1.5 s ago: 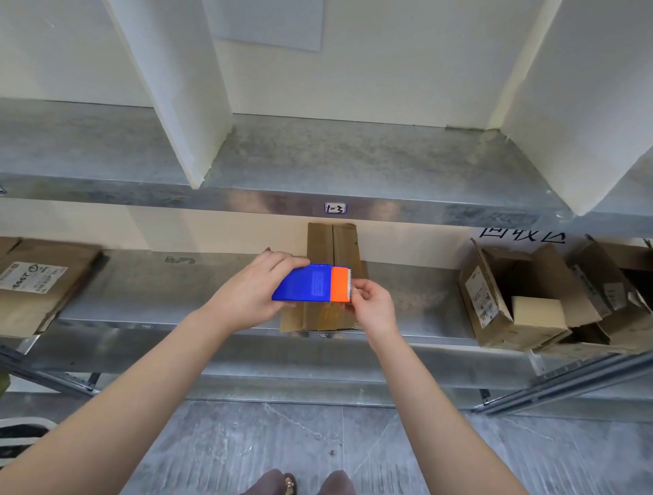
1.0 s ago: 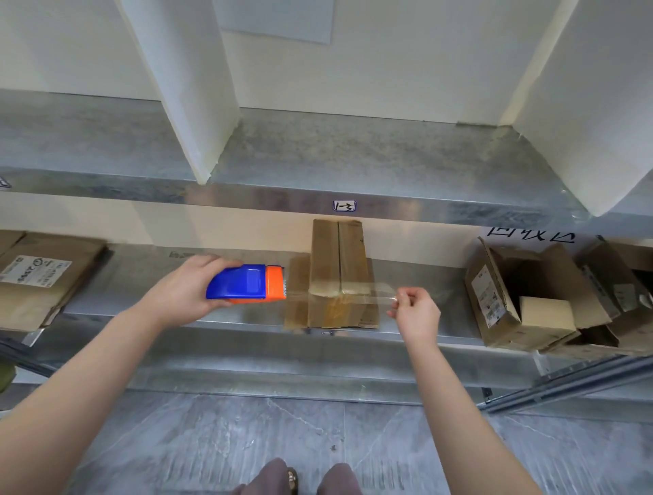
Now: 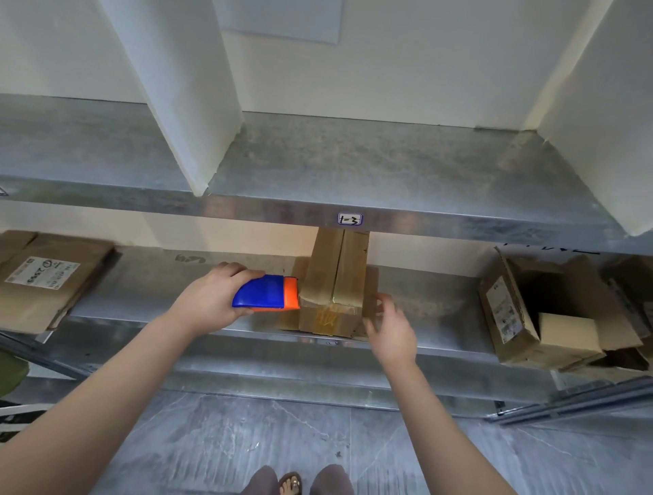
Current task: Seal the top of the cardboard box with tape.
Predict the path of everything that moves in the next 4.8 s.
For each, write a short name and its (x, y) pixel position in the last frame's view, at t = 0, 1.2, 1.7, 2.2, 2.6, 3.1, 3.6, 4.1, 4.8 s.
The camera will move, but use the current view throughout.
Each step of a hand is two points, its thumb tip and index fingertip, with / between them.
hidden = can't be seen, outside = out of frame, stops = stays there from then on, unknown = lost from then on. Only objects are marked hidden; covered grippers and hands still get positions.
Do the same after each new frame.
blue and orange tape dispenser: (261, 293) (260, 299) (241, 305) (231, 304) stops
narrow cardboard box with yellow tape: (335, 281) (326, 281) (327, 281) (331, 281) (329, 281) (332, 280) (338, 283) (339, 284) (358, 296)
left hand: (256, 309)/(262, 272) (256, 306)/(267, 279) (233, 307)/(247, 282) (321, 328)/(325, 298) (307, 315)/(296, 287) (309, 305)/(297, 292) (314, 313)/(327, 286) (326, 323)/(328, 288) (357, 327)/(357, 301)
right hand: (367, 318)/(377, 296) (334, 307)/(335, 286) (333, 306)/(334, 284) (335, 316)/(337, 285) (342, 321)/(352, 282) (342, 307)/(352, 284) (360, 314)/(358, 289) (354, 319)/(359, 292) (374, 314)/(394, 292)

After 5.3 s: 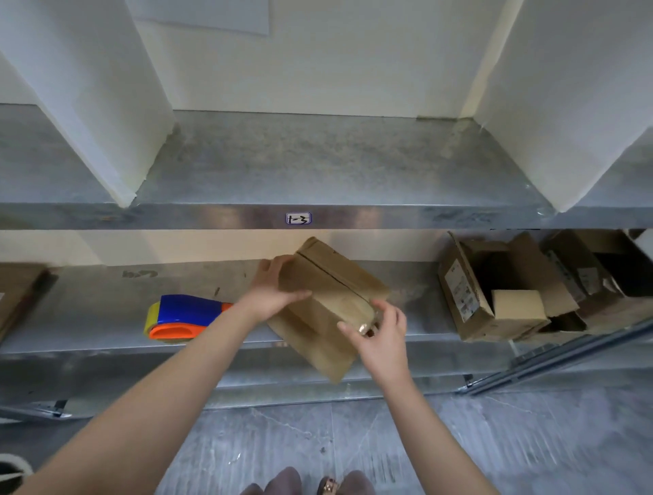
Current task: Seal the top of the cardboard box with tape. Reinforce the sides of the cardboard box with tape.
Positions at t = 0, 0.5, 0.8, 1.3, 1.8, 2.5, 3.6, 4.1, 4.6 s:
blue and orange tape dispenser: (188, 317) (188, 317) (188, 317) (188, 317) (188, 317) (184, 320) (194, 323) (164, 319) (156, 320)
narrow cardboard box with yellow tape: (326, 301) (332, 308) (335, 310) (319, 311) (298, 289) (291, 286) stops
left hand: (310, 291)/(294, 257) (295, 309)/(288, 274) (303, 324)/(300, 274) (302, 351)/(286, 309) (276, 333)/(280, 303) (173, 346)/(177, 306) (185, 331)/(195, 313) (157, 328)/(166, 306) (138, 333)/(155, 302)
right hand: (341, 325)/(370, 300) (363, 309)/(381, 288) (350, 318)/(380, 300) (326, 319)/(344, 289) (320, 322)/(315, 286) (199, 348)/(202, 317) (234, 337)/(246, 312) (231, 332)/(242, 313) (214, 322)/(225, 310)

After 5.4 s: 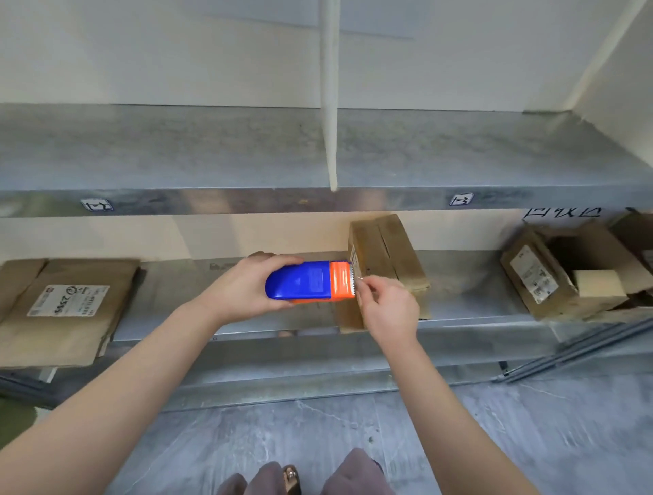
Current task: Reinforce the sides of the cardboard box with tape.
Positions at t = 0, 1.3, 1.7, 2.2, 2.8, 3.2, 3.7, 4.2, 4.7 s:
blue and orange tape dispenser: (306, 283) (331, 293) (331, 294) (302, 307) (326, 308) (299, 303) (295, 311) stops
left hand: (297, 303)/(306, 262) (337, 303)/(329, 268) (334, 304)/(330, 268) (301, 316)/(303, 281) (335, 307)/(326, 287) (308, 302)/(302, 293) (309, 311)/(315, 276) (396, 302)/(368, 268) (385, 287)/(358, 261)
right hand: (364, 279)/(360, 284) (418, 294)/(422, 298) (411, 283)/(406, 271) (409, 283)/(406, 270) (408, 283)/(406, 270) (409, 283)/(405, 271) (412, 282)/(406, 265) (412, 300)/(417, 266) (407, 291)/(413, 272)

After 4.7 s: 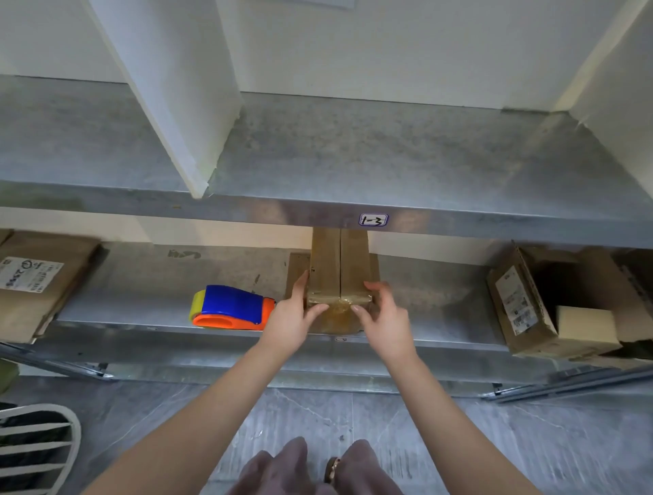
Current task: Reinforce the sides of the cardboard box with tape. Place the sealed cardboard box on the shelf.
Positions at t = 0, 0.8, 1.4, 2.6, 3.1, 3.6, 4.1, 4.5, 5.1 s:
narrow cardboard box with yellow tape: (339, 280) (340, 280) (340, 280) (373, 280) (355, 293) (453, 294) (498, 302) (489, 290) (486, 283)
left hand: (327, 300)/(305, 267) (325, 304)/(320, 267) (325, 286)/(310, 273) (363, 325)/(339, 290) (334, 358)/(315, 321) (368, 343)/(370, 295) (507, 368)/(479, 335) (497, 332)/(476, 314) (476, 343)/(473, 311)
right hand: (352, 307)/(364, 286) (355, 313)/(363, 286) (358, 289)/(377, 271) (401, 346)/(421, 299) (347, 352)/(376, 328) (453, 355)/(478, 336) (526, 366)/(551, 338) (522, 342)/(550, 328) (543, 365)/(563, 339)

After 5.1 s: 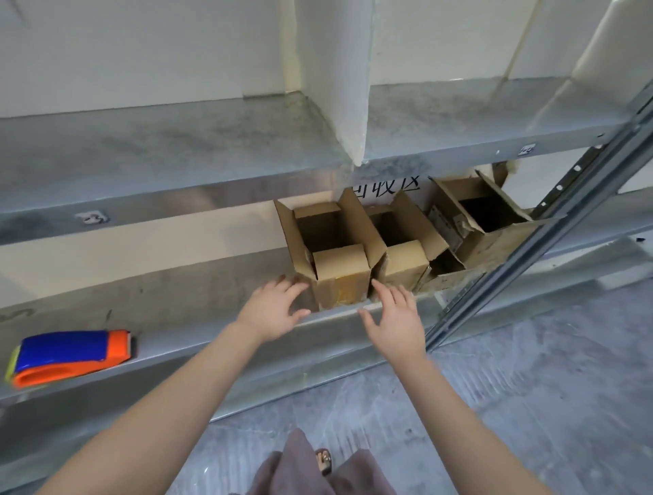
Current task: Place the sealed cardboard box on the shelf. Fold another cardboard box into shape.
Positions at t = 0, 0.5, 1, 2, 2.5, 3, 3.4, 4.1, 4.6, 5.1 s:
cardboard box with white label marked 2555: outside outside outside outside outside outside outside (169, 303) (196, 290) (190, 283)
left hand: (309, 305)/(307, 277) (152, 396)/(153, 348) outside outside outside outside outside (77, 333)/(40, 284) (133, 332)/(87, 278) (140, 312)/(93, 274)
right hand: (361, 304)/(376, 278) (188, 382)/(200, 337) outside outside outside outside outside/(21, 368) (211, 326)/(252, 276) (228, 294)/(253, 257) (228, 291)/(256, 248)

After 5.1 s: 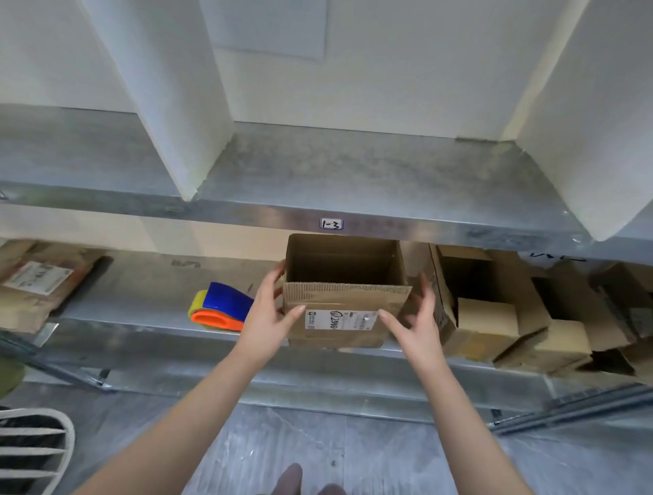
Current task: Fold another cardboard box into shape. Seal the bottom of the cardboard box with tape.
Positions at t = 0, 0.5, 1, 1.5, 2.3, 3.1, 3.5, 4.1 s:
cardboard box with white label marked 2555: (345, 291) (335, 296) (336, 306) (345, 322) (338, 310) (332, 310) stops
left hand: (307, 305)/(285, 262) (303, 284)/(282, 240) (304, 306)/(302, 272) (311, 325)/(309, 289) (313, 297)/(303, 271) (287, 311)/(290, 278) (214, 311)/(223, 285) (214, 320)/(227, 287)
right hand: (379, 311)/(412, 278) (372, 295)/(410, 262) (373, 308)/(384, 279) (387, 323)/(393, 294) (368, 306)/(382, 279) (347, 307)/(352, 283) (242, 307)/(251, 283) (239, 331)/(253, 300)

